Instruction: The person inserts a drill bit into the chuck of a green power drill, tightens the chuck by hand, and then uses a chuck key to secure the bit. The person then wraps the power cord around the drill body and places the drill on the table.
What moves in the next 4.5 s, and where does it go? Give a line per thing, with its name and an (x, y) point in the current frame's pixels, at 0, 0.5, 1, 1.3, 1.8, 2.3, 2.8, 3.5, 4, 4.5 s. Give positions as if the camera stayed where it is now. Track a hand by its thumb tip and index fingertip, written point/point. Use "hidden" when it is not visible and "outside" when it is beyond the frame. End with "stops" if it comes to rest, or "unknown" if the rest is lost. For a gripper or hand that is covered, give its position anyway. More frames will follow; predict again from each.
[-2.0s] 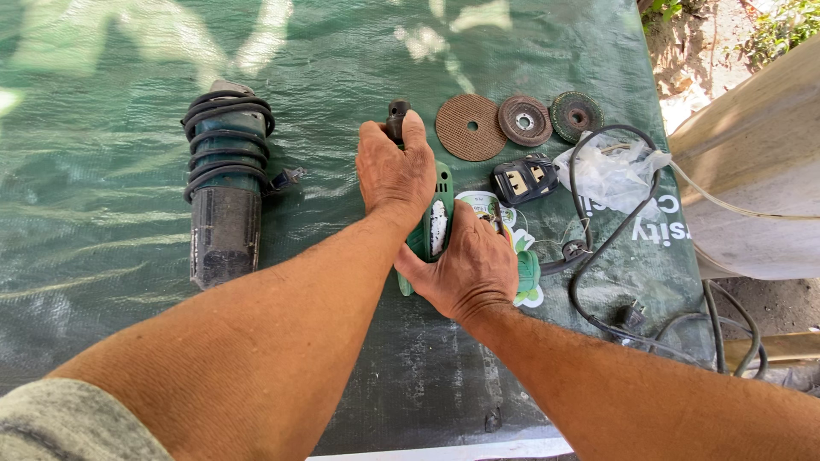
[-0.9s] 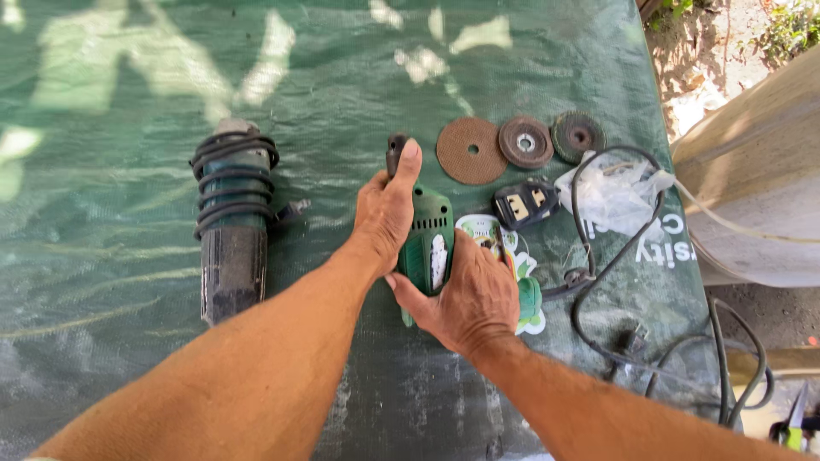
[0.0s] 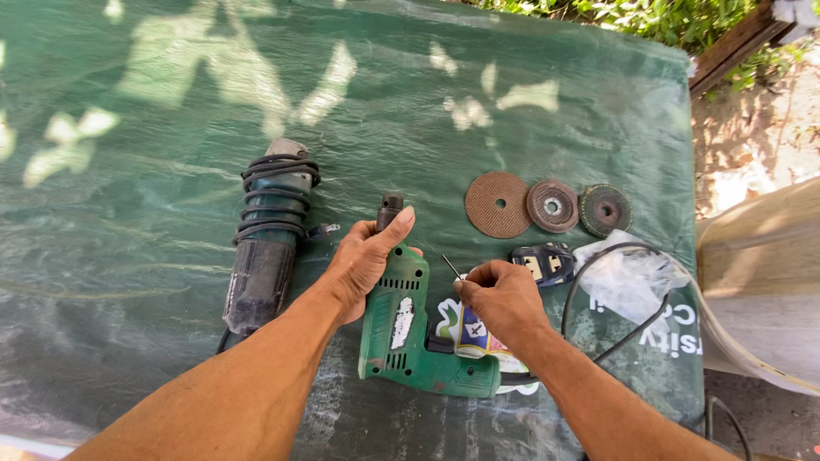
thin metal drill bit: (454, 269) (452, 237) (447, 238) stops
left hand: (411, 208)/(403, 230) (406, 215)/(404, 237) (404, 211)/(404, 230) (400, 203)/(413, 236) (400, 200)/(405, 225) (410, 202)/(405, 225) (396, 193)/(410, 226) (411, 203)/(407, 220) (396, 196)/(414, 226) (402, 195)/(408, 221)
right hand: (458, 286)/(466, 286) (466, 237)/(475, 231) (459, 226)/(459, 223) (454, 226)/(458, 224) stops

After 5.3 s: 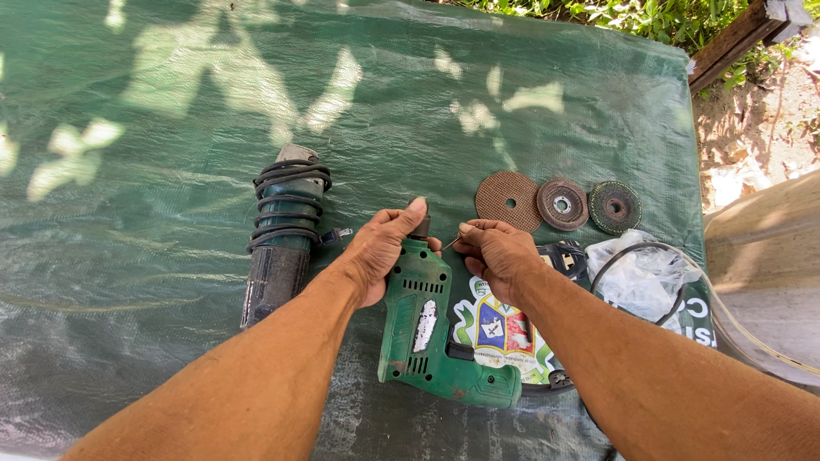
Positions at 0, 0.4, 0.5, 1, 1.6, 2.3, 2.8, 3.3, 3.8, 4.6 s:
thin metal drill bit: (452, 241) (453, 241) (453, 240) (453, 241) (454, 240) (454, 240) (452, 239) (452, 239) (453, 238) (447, 183)
left hand: (421, 197)/(421, 222) (420, 198)/(426, 225) (417, 196)/(427, 226) (408, 193)/(427, 230) (397, 194)/(433, 232) (399, 199)/(427, 232) (395, 204)/(427, 232) (395, 203)/(425, 230) (399, 203)/(425, 230) (402, 199)/(420, 229)
right hand: (463, 227)/(468, 226) (463, 227)/(468, 226) (463, 227)/(468, 225) (463, 225)/(468, 225) (464, 226)/(469, 225) (463, 226)/(468, 224) (462, 225)/(467, 224) (462, 226)/(467, 224) (461, 225)/(467, 225) (455, 172)/(455, 172)

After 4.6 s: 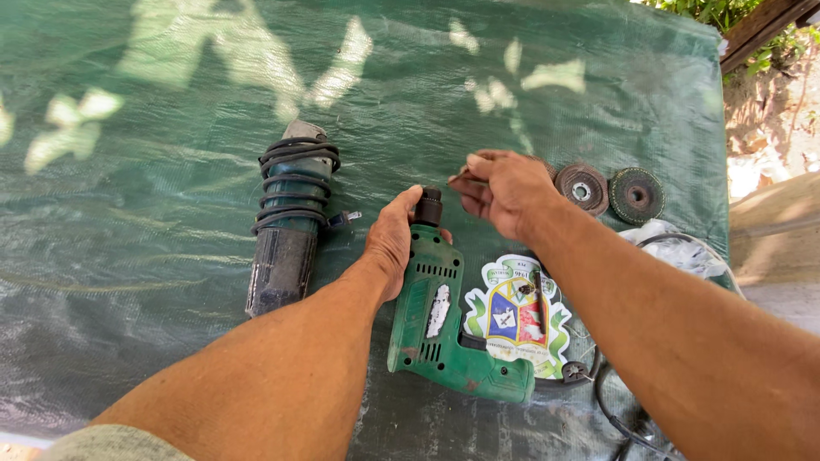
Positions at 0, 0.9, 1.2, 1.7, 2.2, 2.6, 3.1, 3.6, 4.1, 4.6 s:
thin metal drill bit: (461, 172) (438, 175) (438, 172) (437, 174) (438, 173) (437, 172) (438, 173) (437, 170) stops
left hand: (415, 188)/(433, 218) (423, 190)/(440, 218) (414, 188)/(442, 219) (424, 186)/(444, 220) (415, 184)/(441, 222) (425, 186)/(443, 220) (423, 183)/(446, 220) (438, 193)/(437, 217) (442, 189)/(439, 213) (429, 180)/(438, 218)
right hand: (471, 160)/(471, 160) (438, 162)/(436, 154) (438, 163)/(439, 155) (435, 163)/(435, 155) (436, 163)/(436, 156) (436, 163)/(436, 156) (436, 164)/(436, 156) (437, 162)/(435, 153) (444, 155)/(441, 161) (557, 253)/(549, 251)

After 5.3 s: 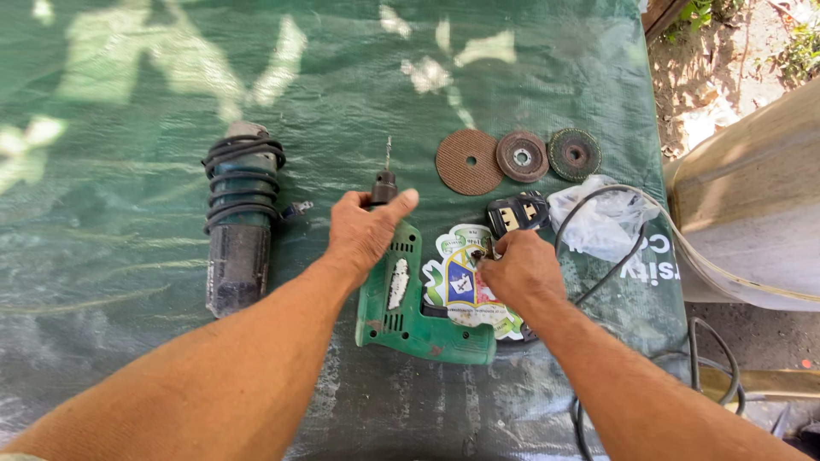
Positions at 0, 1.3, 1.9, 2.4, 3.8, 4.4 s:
green power drill: (400, 292) (417, 296) stops
thin metal drill bit: (388, 152) (398, 158) stops
black chuck key: (486, 255) (417, 181) (423, 191) (421, 189) (417, 192) (441, 177)
left hand: (414, 195)/(381, 199) (437, 259)/(378, 206) (442, 273)/(386, 218) (445, 268)/(385, 216) (440, 265)/(381, 210) (443, 267)/(382, 199)
right hand: (483, 265)/(500, 251) (424, 185)/(423, 187) (428, 196)/(426, 196) (425, 196)/(426, 192) (421, 185)/(426, 197) (449, 177)/(449, 183)

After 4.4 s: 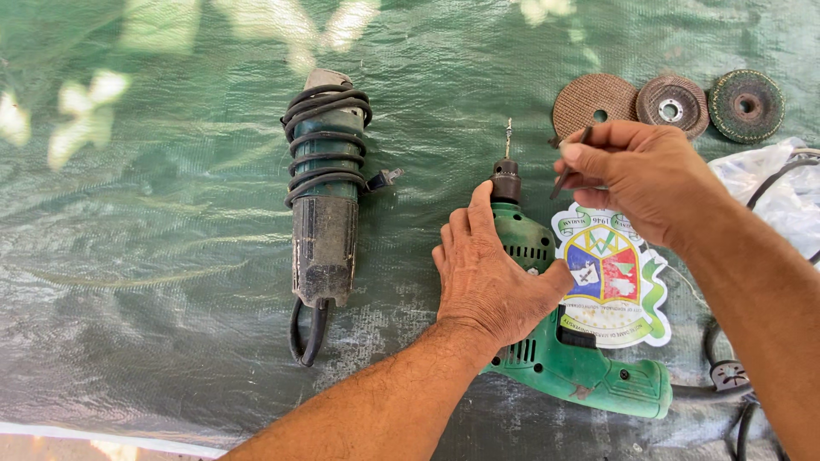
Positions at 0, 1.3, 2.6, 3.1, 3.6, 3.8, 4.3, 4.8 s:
black chuck key: (569, 156) (554, 169) (542, 175) (542, 180) (537, 177) (534, 174) (568, 154) (545, 171)
left hand: (569, 276)/(484, 184) (566, 274)/(496, 201) (557, 276)/(495, 200) (558, 274)/(488, 195) (560, 274)/(476, 196) (561, 272)/(474, 194) (562, 272)/(488, 184) (564, 266)/(488, 191)
right hand: (572, 152)/(569, 159) (551, 174)/(546, 166) (537, 175)/(531, 172) (535, 162)/(538, 192) (528, 156)/(536, 179) (526, 155)/(534, 172) (569, 135)/(567, 162) (544, 171)/(542, 191)

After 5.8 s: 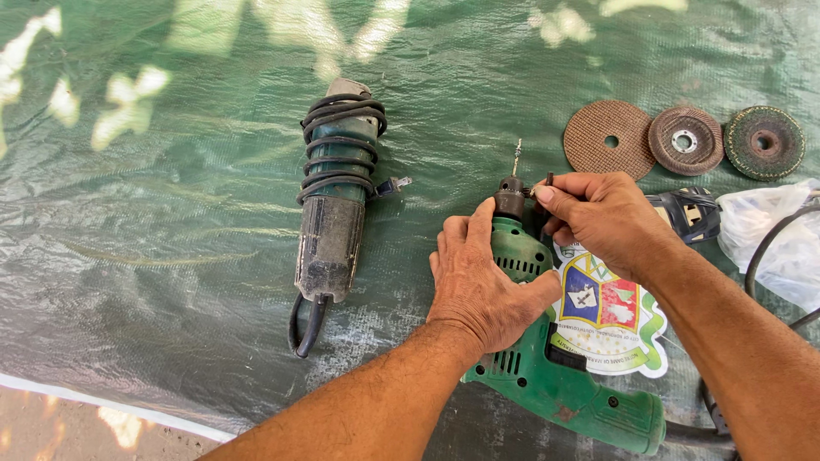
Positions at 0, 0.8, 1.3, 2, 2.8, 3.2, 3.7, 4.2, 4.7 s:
thin metal drill bit: (516, 158) (515, 155) (514, 154) (519, 155) (535, 159) (529, 158) (536, 158) (532, 160) (529, 162)
black chuck key: (542, 195) (539, 199) (532, 189) (588, 175) (555, 193) (555, 197) (559, 200) (548, 204) (554, 210)
left hand: (558, 289)/(488, 204) (556, 288)/(484, 202) (552, 292)/(484, 202) (560, 293)/(493, 197) (552, 193)/(496, 183) (525, 192)/(507, 196) (524, 191)/(505, 191) (520, 186)/(509, 186) (520, 193)/(493, 176)
right hand: (539, 193)/(530, 206) (535, 178)/(537, 209) (531, 172)/(528, 192) (602, 141)/(585, 176) (557, 189)/(545, 208) (559, 191)/(547, 209) (553, 191)/(545, 218) (543, 181)/(549, 224) (548, 177)/(548, 216)

